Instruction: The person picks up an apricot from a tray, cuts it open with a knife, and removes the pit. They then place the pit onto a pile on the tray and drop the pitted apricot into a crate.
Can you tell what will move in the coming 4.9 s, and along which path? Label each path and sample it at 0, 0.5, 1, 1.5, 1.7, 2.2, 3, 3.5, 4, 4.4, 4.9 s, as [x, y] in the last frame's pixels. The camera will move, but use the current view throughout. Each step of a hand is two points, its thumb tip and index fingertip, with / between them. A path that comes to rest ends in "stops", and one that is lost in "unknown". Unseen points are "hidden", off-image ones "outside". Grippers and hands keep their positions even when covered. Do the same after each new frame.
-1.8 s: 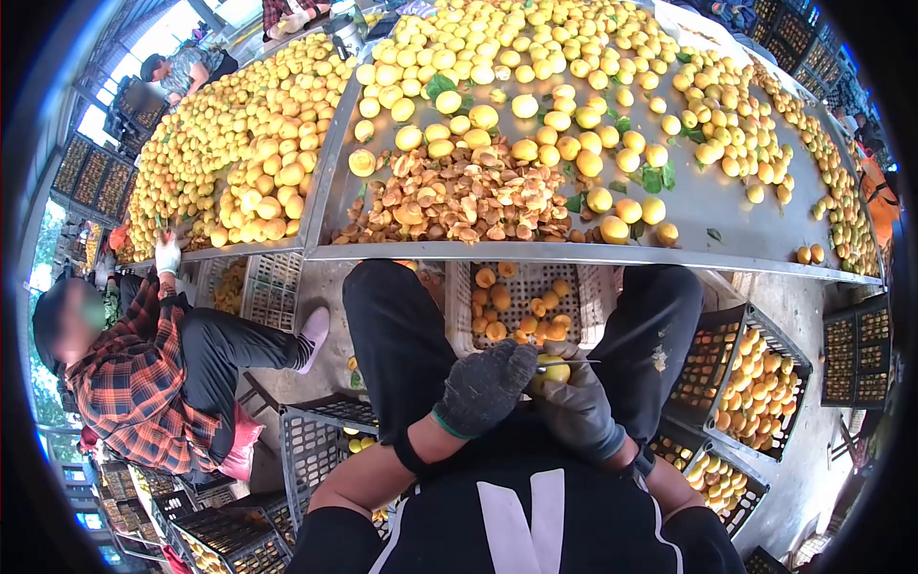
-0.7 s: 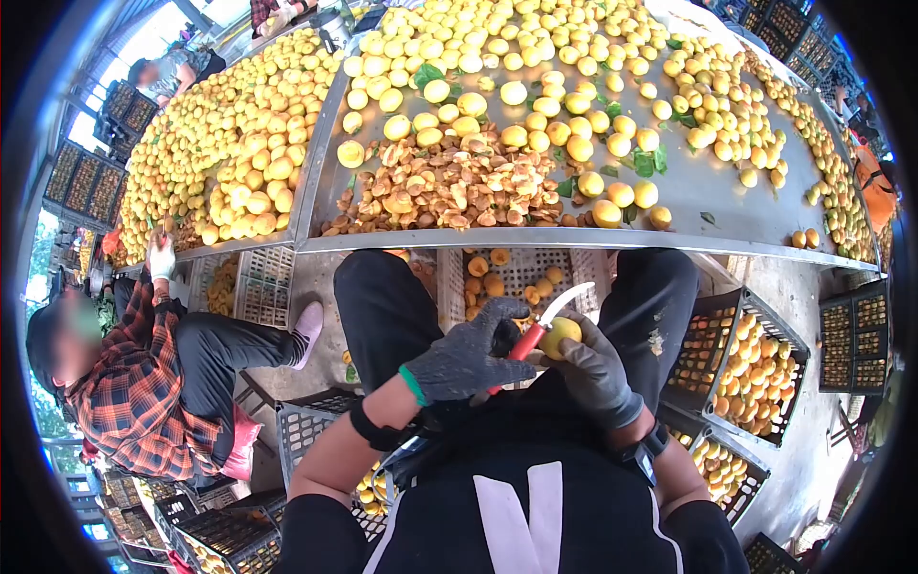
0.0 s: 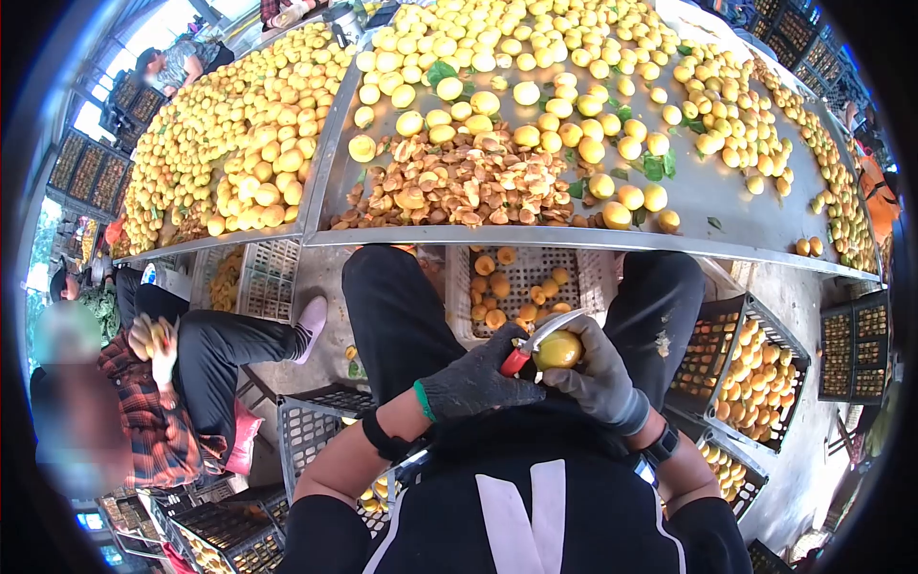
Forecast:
curved knife with red handle: [528, 347] [525, 351] [533, 329] [522, 338] [523, 365] [530, 380] [529, 332] [526, 320] [528, 319] [501, 319] [528, 359]
yellow apricot: [558, 352] [549, 357] [557, 343] [603, 322] [590, 336] [570, 358] [560, 313] [552, 299] [544, 297] [564, 290] [542, 356]
left hand: [539, 390]/[534, 350] [535, 398]/[533, 356] [546, 369]/[533, 329] [537, 361]/[521, 317] [543, 384]/[532, 338] [523, 386]/[526, 354] [543, 356]/[529, 306] [534, 342]/[522, 306] [528, 337]/[513, 305] [515, 343]/[496, 316] [534, 396]/[539, 324]
right hand: [546, 376]/[553, 331] [537, 380]/[551, 336] [549, 356]/[547, 322] [605, 352]/[604, 286] [573, 381]/[594, 308] [544, 396]/[562, 339] [562, 334]/[559, 282] [546, 314]/[550, 274] [548, 310]/[544, 281] [587, 286]/[552, 284] [522, 385]/[531, 331]

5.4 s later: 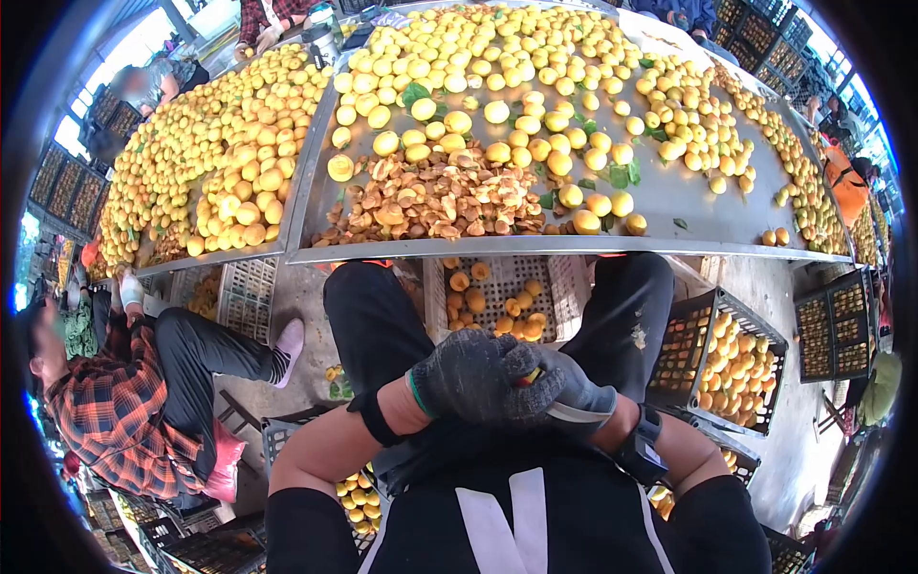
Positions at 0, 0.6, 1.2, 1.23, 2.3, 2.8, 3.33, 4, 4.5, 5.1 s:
curved knife with red handle: [552, 406] [567, 348] hidden hidden [538, 379] [544, 383] [540, 404] [508, 289] [551, 358] [515, 290]
yellow apricot: [528, 377] [526, 373] [525, 369] [525, 378] [529, 376] [527, 372] [544, 379] [542, 317] [543, 363] [540, 318]
left hand: [534, 403]/[551, 379] [538, 363]/[536, 333] [537, 385]/[531, 334] [535, 393]/[531, 341] [514, 375]/[532, 354] [524, 380]/[546, 355] [531, 395]/[543, 358] [541, 304]/[526, 297] [548, 391]/[559, 332] [537, 309]/[525, 292]
right hand: [516, 365]/[495, 354] [509, 350]/[508, 335] [502, 383]/[498, 332] [503, 387]/[497, 336] [511, 371]/[516, 327] [498, 377]/[507, 333] [538, 348]/[519, 336] [561, 287]/[544, 287] [567, 313]/[526, 312] [560, 285]/[541, 289]

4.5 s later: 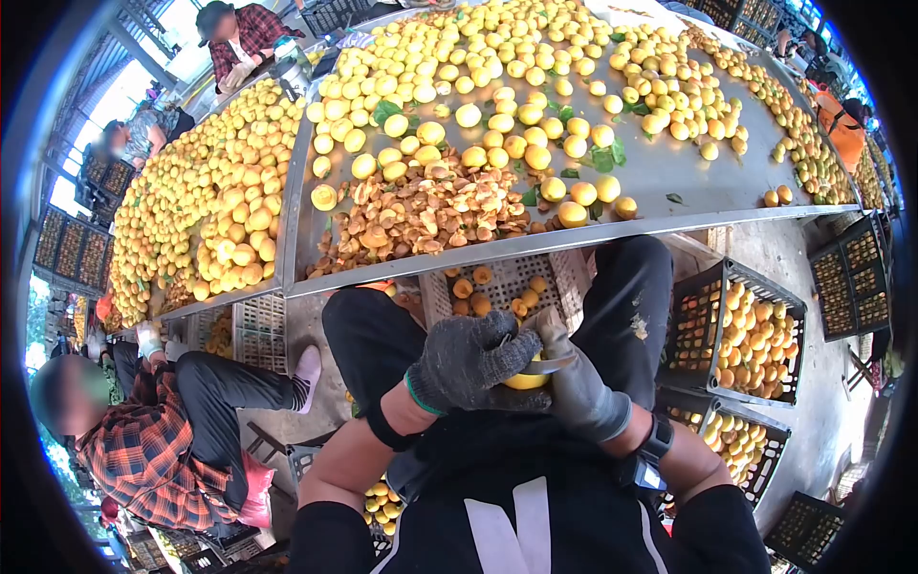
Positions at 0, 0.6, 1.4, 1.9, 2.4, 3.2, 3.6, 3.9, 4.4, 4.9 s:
curved knife with red handle: [531, 367] [492, 301] [489, 301] [457, 280] [453, 291] [431, 282] [423, 295] [421, 307] [432, 313] [436, 317]
yellow apricot: [525, 373] [521, 326] [511, 306] [472, 306] [519, 292] [510, 354] [517, 381] [519, 379] [515, 381] [510, 385]
left hand: [535, 400]/[534, 341] [517, 317]/[504, 301] [524, 307]/[514, 289] [439, 278]/[485, 294] [471, 287]/[479, 292] [449, 263]/[457, 253] [441, 283]/[458, 291] [435, 290]/[453, 299] [463, 307]/[474, 315] [473, 312]/[473, 332]
right hand: [544, 319]/[505, 321] [536, 290]/[521, 295] [535, 293]/[530, 297] [519, 300]/[520, 265] [526, 283]/[525, 275] [492, 366]/[496, 346] [504, 392]/[493, 369] [502, 388]/[498, 367] [500, 390]/[504, 363] [501, 403]/[497, 365]

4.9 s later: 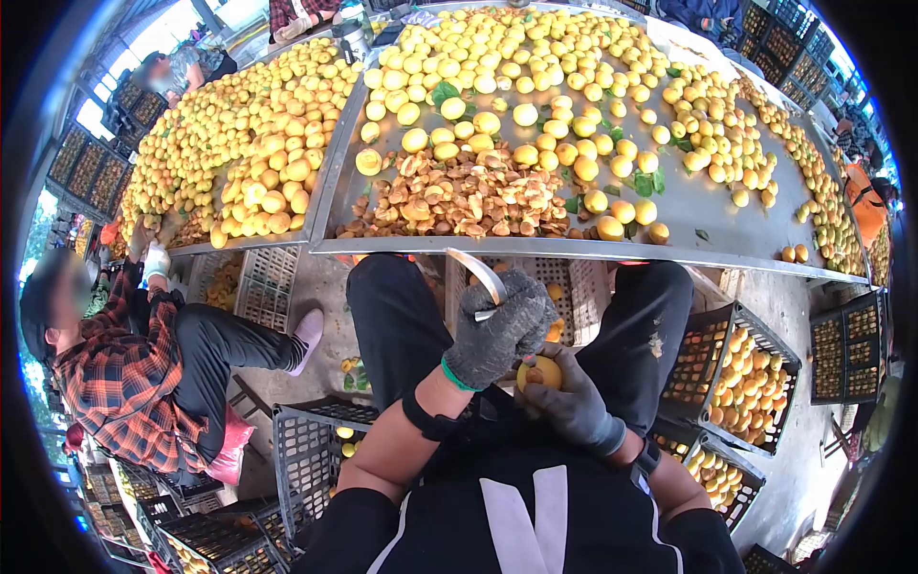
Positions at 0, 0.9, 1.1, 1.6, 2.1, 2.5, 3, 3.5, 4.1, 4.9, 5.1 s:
curved knife with red handle: [495, 293] [483, 294] [470, 289] [477, 256] [493, 276] [491, 281] [489, 268] [501, 275] [444, 280] [471, 326] [486, 336]
yellow apricot: [539, 376] [540, 378] [538, 378] [542, 367] [555, 363] [554, 366] [548, 362] [548, 356] [556, 346] [527, 378] [526, 384]
brown apricot pit: hidden hidden hidden hidden hidden hidden hidden hidden [558, 343] [531, 377] [528, 378]
left hand: [534, 294]/[528, 314] [521, 288]/[524, 301] [503, 274]/[512, 291] [496, 236]/[507, 264] [516, 267]/[524, 275] [520, 266]/[524, 281] [516, 251]/[522, 271] [535, 279]/[538, 274] [487, 269]/[483, 277] [515, 339]/[519, 327] [532, 357]/[530, 342]
right hand: [528, 392]/[529, 355] [522, 387]/[533, 359] [523, 384]/[529, 362] [526, 370]/[534, 353] [538, 364]/[544, 351] [536, 365]/[547, 351] [525, 392]/[540, 352] [552, 349]/[537, 330] [550, 351]/[557, 324] [518, 387]/[514, 356] [510, 400]/[503, 367]

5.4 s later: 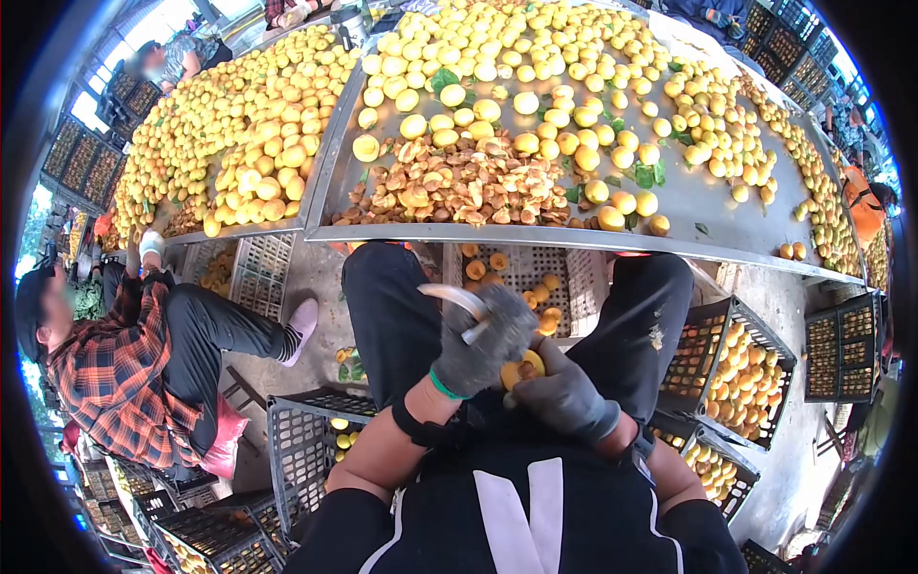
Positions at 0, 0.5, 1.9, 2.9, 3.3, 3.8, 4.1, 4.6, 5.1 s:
curved knife with red handle: [476, 309] [480, 307] [462, 283] [468, 251] [410, 262] [418, 283] [412, 277] [427, 273] [463, 285]
yellow apricot: [522, 372] [555, 352] [543, 370] [555, 333] [570, 308] [554, 310] hidden hidden hidden
brown apricot pit: [526, 370] [552, 352] [537, 371] [552, 329] [569, 292] [567, 276] hidden hidden hidden
left hand: [520, 317]/[514, 310] [528, 319]/[533, 306] [494, 278]/[492, 297] [497, 228]/[501, 250] [426, 240]/[440, 266] [439, 267]/[441, 286] [439, 271]/[436, 286] [448, 274]/[451, 286] [492, 295]/[491, 298]
right hand: [511, 387]/[511, 346] [533, 375]/[541, 326] [533, 382]/[526, 344] [542, 344]/[550, 306] [595, 282]/[562, 287] [566, 274]/[551, 270] [566, 282]/[563, 274] [595, 199]/[576, 196] [629, 134]/[631, 121]

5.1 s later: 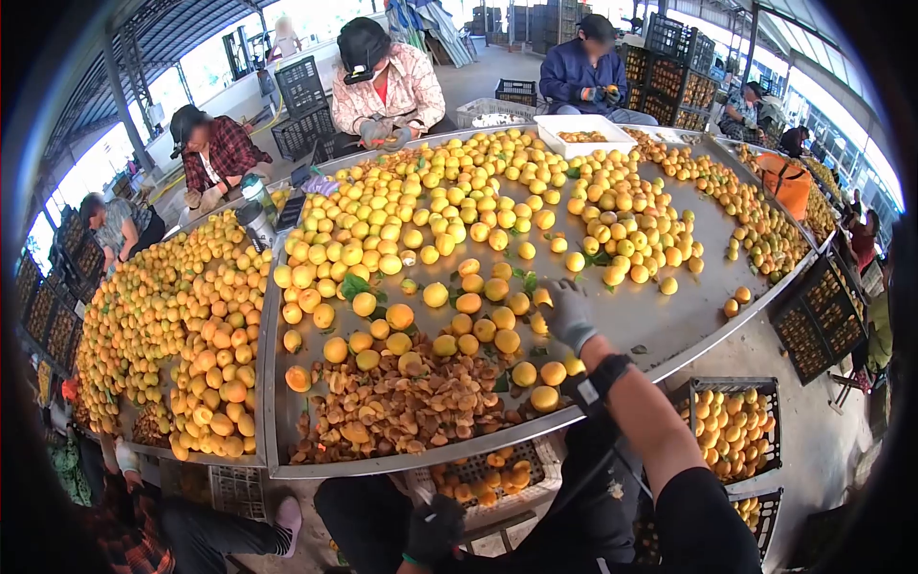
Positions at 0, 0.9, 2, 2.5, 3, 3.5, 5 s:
curved knife with red handle: [421, 511] [487, 515] [509, 549] [503, 533] [463, 519] [495, 565] [491, 533]
yellow apricot: [544, 296] [500, 520] [519, 556] [517, 541] [534, 529] [526, 553] [508, 541]
left hand: [451, 505]/[450, 507] [478, 514]/[467, 506] [492, 563]/[490, 546] [500, 550]/[498, 531] [471, 543]/[462, 516] outside/[483, 559] [506, 552]/[484, 532]
right hand: [540, 306]/[540, 288] [497, 516]/[481, 500] [513, 573]/[515, 535] [512, 545]/[518, 517] [555, 522]/[536, 498] [528, 571]/[525, 530] [507, 550]/[503, 510]

